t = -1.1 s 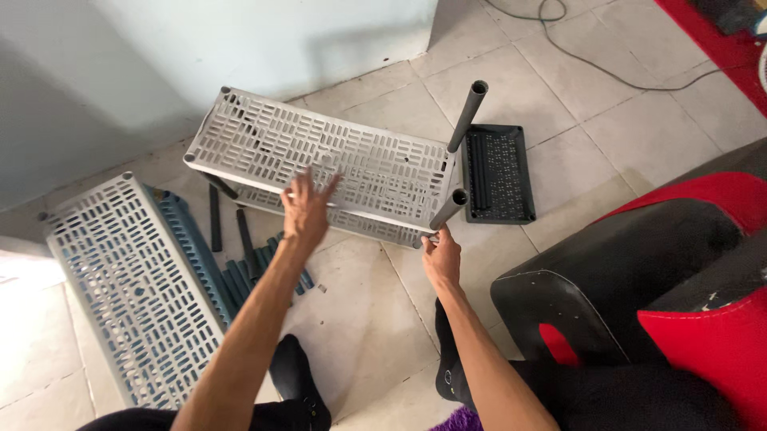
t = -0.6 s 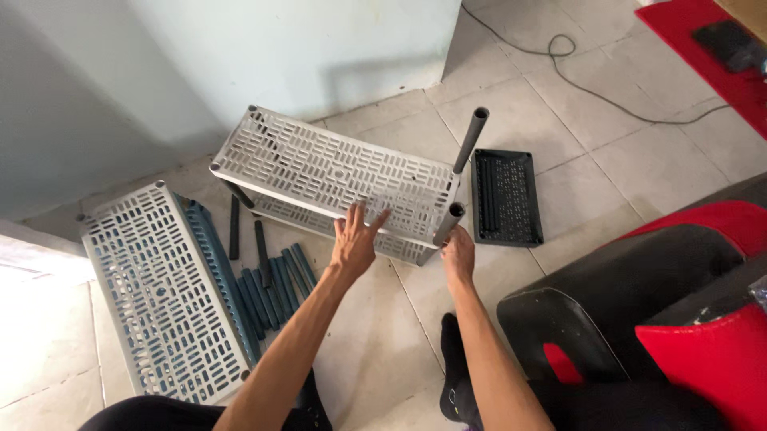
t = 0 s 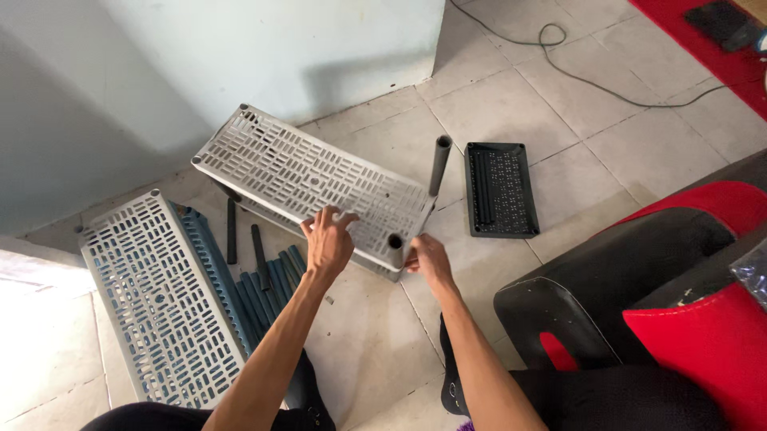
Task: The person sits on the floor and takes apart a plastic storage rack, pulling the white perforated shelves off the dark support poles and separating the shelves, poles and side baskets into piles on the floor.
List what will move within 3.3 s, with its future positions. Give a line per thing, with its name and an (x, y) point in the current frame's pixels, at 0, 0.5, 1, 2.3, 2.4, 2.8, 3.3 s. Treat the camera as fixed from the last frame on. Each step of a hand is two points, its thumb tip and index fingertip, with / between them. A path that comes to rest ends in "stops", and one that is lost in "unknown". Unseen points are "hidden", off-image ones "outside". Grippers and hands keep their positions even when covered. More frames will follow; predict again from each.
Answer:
left hand: (340, 233)/(356, 217) (398, 200)/(406, 183) (421, 185)/(417, 180) (419, 194)/(414, 186) (418, 195)/(413, 181) (396, 209)/(396, 183) (380, 217)/(376, 186)
right hand: (414, 240)/(408, 249) (419, 228)/(437, 207) (425, 219)/(425, 209) (432, 216)/(432, 196) (425, 214)/(430, 200) (419, 212)/(418, 204) (418, 209)/(420, 200)

